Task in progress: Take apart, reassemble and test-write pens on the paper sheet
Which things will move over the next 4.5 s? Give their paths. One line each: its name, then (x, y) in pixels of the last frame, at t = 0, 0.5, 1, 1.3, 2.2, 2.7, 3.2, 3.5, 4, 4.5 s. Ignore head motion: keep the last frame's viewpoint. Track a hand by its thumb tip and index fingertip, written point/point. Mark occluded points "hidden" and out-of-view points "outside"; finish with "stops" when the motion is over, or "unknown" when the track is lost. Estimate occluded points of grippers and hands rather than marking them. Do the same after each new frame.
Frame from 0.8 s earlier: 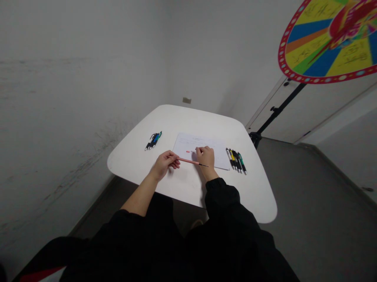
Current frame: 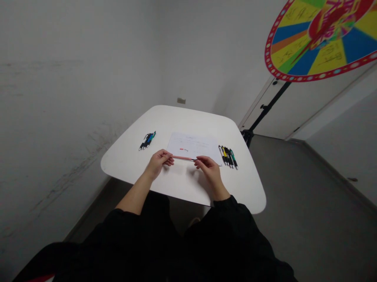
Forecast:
pen ink refill: (194, 160) (194, 159) (195, 156) (198, 156) (195, 150) (193, 152) stops
right hand: (196, 161)/(197, 158) (198, 160)/(198, 158) (204, 157)/(204, 157) (210, 155)/(209, 156) (200, 157)/(199, 158) (199, 158)/(197, 158) (197, 158)/(197, 158) (196, 158)/(196, 158) (190, 159)/(189, 153) (185, 163)/(184, 163)

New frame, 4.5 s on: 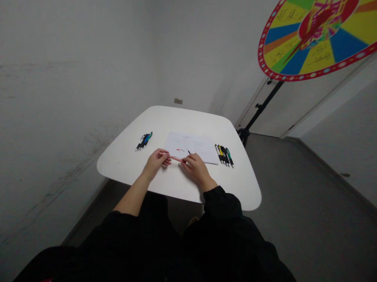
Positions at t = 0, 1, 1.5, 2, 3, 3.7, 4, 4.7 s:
pink pen barrel: (176, 158) (202, 152) (200, 154) (201, 154) (202, 152) (180, 158) (179, 159) (174, 153)
left hand: (170, 154)/(167, 153) (170, 155)/(169, 151) (169, 155)/(169, 151) (169, 155)/(169, 151) (170, 155)/(169, 152) (175, 162)/(175, 154) (176, 162)/(177, 160) (169, 155)/(169, 153)
right hand: (182, 162)/(181, 163) (205, 157)/(203, 160) (203, 159)/(203, 160) (204, 159)/(203, 160) (206, 157)/(205, 159) (192, 160)/(189, 159) (189, 162)/(187, 161) (195, 157)/(195, 157)

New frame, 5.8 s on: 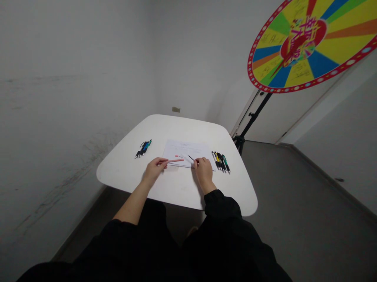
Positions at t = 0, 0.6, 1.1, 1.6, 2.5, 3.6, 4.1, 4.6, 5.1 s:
pink pen barrel: (172, 161) (170, 159) (170, 160) (171, 161) (174, 163) (171, 160) (166, 157) stops
pen ink refill: (189, 156) (192, 158) (192, 159) (191, 159) (188, 163) (183, 158) (178, 155) stops
left hand: (168, 162)/(167, 161) (166, 161)/(165, 159) (166, 161)/(165, 160) (166, 162)/(166, 160) (168, 164)/(168, 162) (165, 162)/(164, 159) stops
right hand: (195, 161)/(194, 162) (200, 160)/(199, 159) (201, 161)/(199, 159) (200, 161)/(199, 160) (191, 164)/(192, 163) (192, 160)/(190, 160) (183, 158)/(182, 157) (183, 157)/(182, 158) (186, 157)/(185, 157)

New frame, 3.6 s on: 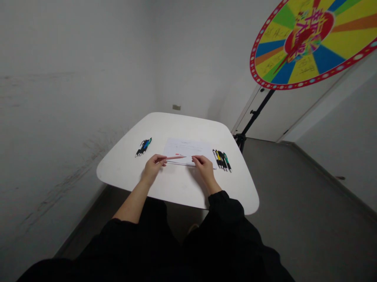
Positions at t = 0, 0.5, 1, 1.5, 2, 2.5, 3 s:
right hand: (193, 158)/(191, 158) (184, 156)/(183, 156) (184, 155)/(183, 157) (187, 156)/(186, 156) (187, 156)/(185, 156) (185, 157)/(182, 158) (183, 158)/(182, 157)

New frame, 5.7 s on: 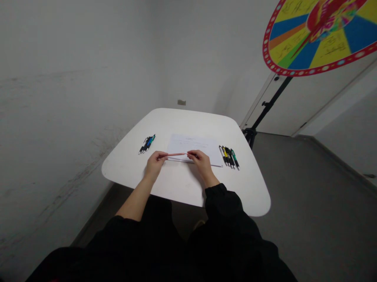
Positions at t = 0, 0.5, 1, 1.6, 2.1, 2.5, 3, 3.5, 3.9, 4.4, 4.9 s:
pink pen tip cone: (188, 154) (187, 155) (187, 157) (186, 156) (188, 158) (187, 156) (188, 156) (188, 157) (189, 158) (191, 157) (182, 167)
right hand: (189, 154)/(187, 154) (188, 155)/(186, 154) (188, 155)/(186, 157) (186, 157)/(186, 155) (189, 155)/(188, 163) (188, 157)/(187, 156) (190, 154)/(187, 158) (188, 157)/(187, 159) (189, 156)/(188, 162) (190, 157)/(189, 159) (187, 161)/(187, 164)

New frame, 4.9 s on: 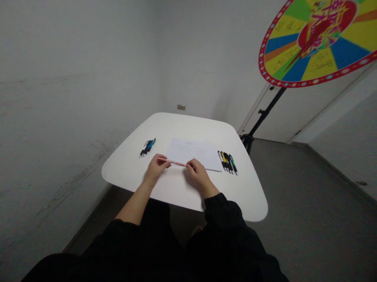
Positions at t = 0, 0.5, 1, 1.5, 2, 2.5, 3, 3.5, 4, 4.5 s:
pink pen barrel: (176, 163) (171, 167) (173, 169) (173, 171) (173, 171) (174, 171) (175, 169) (213, 162) (203, 151) (203, 151)
pink pen tip cone: (182, 172) (173, 183) (166, 186) (166, 186) (166, 187) (166, 186) (168, 185) (196, 159) (193, 157) (194, 157)
left hand: (171, 162)/(166, 159) (171, 162)/(171, 160) (174, 167)/(174, 166) (175, 166)/(177, 166) (175, 166)/(177, 166) (174, 166)/(177, 167) (175, 166)/(177, 167) (176, 166)/(179, 165) (177, 171)/(183, 166) (180, 171)/(186, 165)
right hand: (187, 165)/(187, 169) (176, 173)/(177, 169) (169, 175)/(179, 153) (171, 174)/(178, 156) (171, 175)/(179, 154) (171, 175)/(180, 154) (172, 174)/(180, 154) (202, 156)/(202, 157) (194, 153)/(195, 156) (194, 153)/(195, 158)

